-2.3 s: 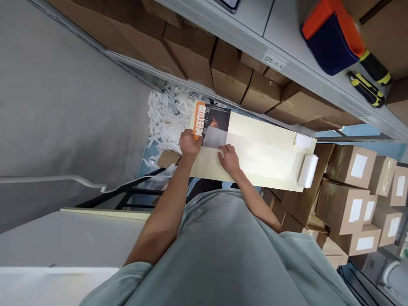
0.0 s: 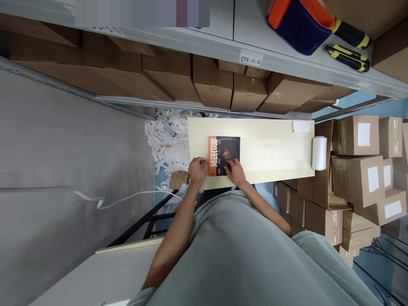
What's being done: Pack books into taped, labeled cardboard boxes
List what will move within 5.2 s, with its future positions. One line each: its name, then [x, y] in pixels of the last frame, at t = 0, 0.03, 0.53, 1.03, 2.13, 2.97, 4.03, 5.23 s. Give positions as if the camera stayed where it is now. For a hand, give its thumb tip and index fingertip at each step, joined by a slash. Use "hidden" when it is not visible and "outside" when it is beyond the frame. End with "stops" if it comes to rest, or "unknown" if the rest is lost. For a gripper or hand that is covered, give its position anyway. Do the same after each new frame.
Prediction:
black and orange book: [224, 156] [224, 156] [253, 154] [259, 152] [254, 154] [247, 153] stops
sheet of bubble wrap: [223, 156] [224, 156] [266, 148] [271, 148] [258, 151] [247, 151] stops
left hand: [206, 160]/[207, 162] [207, 161]/[207, 162] [257, 161]/[256, 162] [270, 154]/[274, 152] [264, 150]/[264, 153] [264, 148]/[266, 150] [263, 170]/[263, 160] [300, 97]/[302, 85]
right hand: [226, 165]/[225, 160] [225, 166]/[224, 161] [259, 161]/[253, 158] [273, 155]/[268, 159] [267, 164]/[265, 163] [262, 164]/[261, 162] [267, 177]/[261, 168] [341, 74]/[347, 52]

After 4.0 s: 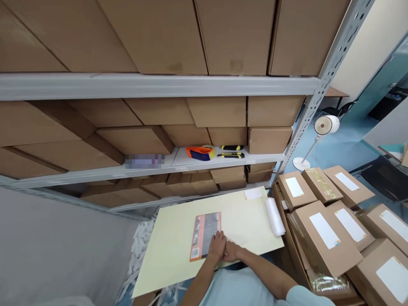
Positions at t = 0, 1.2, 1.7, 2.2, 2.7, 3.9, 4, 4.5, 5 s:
yellow and black utility knife: [231, 156] [232, 157] [238, 207] [238, 221] [230, 218] [231, 245] [232, 252] [239, 226] [227, 153]
left hand: [222, 251]/[226, 238] [214, 179]/[217, 172] [225, 222]/[224, 213] [225, 227]/[226, 213] [226, 223]/[226, 212] [225, 223]/[227, 211] [225, 224]/[228, 211] [224, 210]/[227, 202] [213, 167]/[216, 166]
right hand: [221, 260]/[218, 249] [229, 162]/[228, 153] [236, 211]/[239, 206] [237, 226]/[240, 219] [229, 223]/[229, 212] [232, 252]/[230, 239] [232, 261]/[230, 248] [240, 231]/[239, 219] [229, 155]/[225, 153]

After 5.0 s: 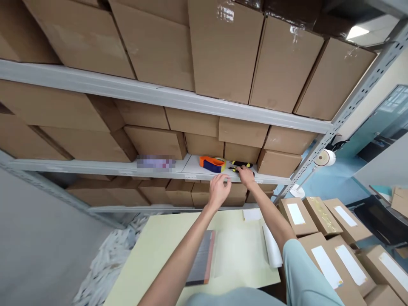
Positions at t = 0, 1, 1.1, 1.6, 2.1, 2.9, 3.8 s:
black and orange book: [199, 258] [204, 255] [204, 256] [175, 253] [165, 244] [140, 250] [144, 244]
sheet of bubble wrap: [201, 255] [206, 252] [206, 253] [176, 250] [164, 244] [141, 252] [145, 243]
left hand: [227, 181]/[230, 181] [196, 259]/[190, 261] [198, 262]/[190, 263] [165, 263]/[156, 264] [155, 258]/[144, 248] [137, 244]/[143, 231] [137, 261]/[141, 250]
right hand: [241, 172]/[236, 170] [214, 283]/[209, 280] [211, 283]/[208, 281] [196, 247]/[197, 253] [176, 240]/[175, 244] [156, 245]/[160, 242] unknown

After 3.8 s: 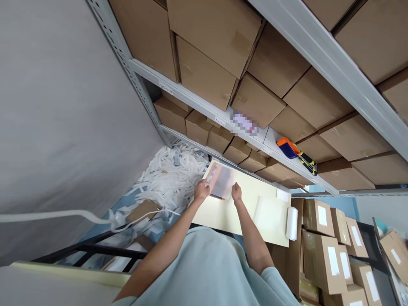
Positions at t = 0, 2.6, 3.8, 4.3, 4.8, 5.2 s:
cardboard box with white label: hidden hidden [275, 258] [267, 207] [291, 220] [299, 227]

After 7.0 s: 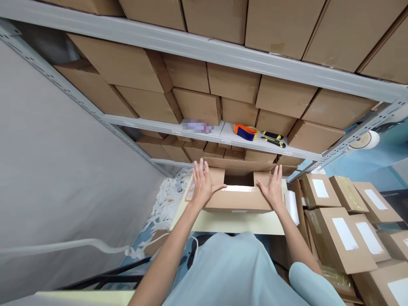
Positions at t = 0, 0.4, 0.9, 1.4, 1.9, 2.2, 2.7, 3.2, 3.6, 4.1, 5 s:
orange and blue tape dispenser: [245, 132] [245, 132] [245, 132] [245, 132] [240, 131] [239, 130] [251, 154] [247, 176] [240, 181] [253, 171] [240, 177]
left hand: [228, 184]/[206, 159] [227, 181]/[201, 156] [220, 177]/[215, 178] [220, 179]/[213, 179] [241, 145]/[238, 139] [237, 153]/[236, 152] [241, 172]/[243, 169] [231, 168]/[230, 162] [223, 169]/[224, 173] [198, 176]/[201, 181] [195, 178]/[199, 182]
right hand: [258, 179]/[276, 164] [258, 178]/[277, 163] [260, 176]/[262, 179] [257, 177]/[260, 179] [244, 134]/[244, 129] [240, 135]/[241, 131] [249, 167]/[245, 157] [246, 186]/[248, 181] [240, 191]/[244, 186] [247, 171]/[256, 173] [236, 177]/[244, 179]

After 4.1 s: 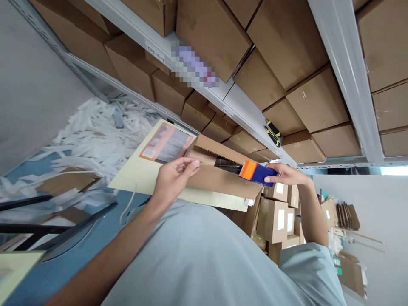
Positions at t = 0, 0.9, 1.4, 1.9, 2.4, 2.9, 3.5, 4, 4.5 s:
cardboard box with white label: [223, 170] [223, 170] [223, 170] [223, 170] [223, 170] [216, 172] [219, 171] [215, 169] [219, 171]
orange and blue tape dispenser: [258, 173] [236, 168] [237, 170] [232, 170] [228, 169] [228, 168] [240, 173] [276, 187] [261, 185]
left hand: [198, 159]/[194, 161] [183, 153]/[183, 156] [183, 154]/[182, 157] [178, 153]/[176, 157] [174, 154]/[171, 157] [186, 161]/[183, 157] [195, 158]/[190, 154] [189, 160]/[187, 155] unknown
right hand: [263, 180]/[262, 179] [241, 175]/[243, 175] [240, 177]/[243, 176] [234, 177]/[239, 176] [230, 176]/[236, 174] [229, 174]/[239, 174] [242, 179]/[246, 180] [283, 180]/[287, 186] [261, 191]/[263, 189]

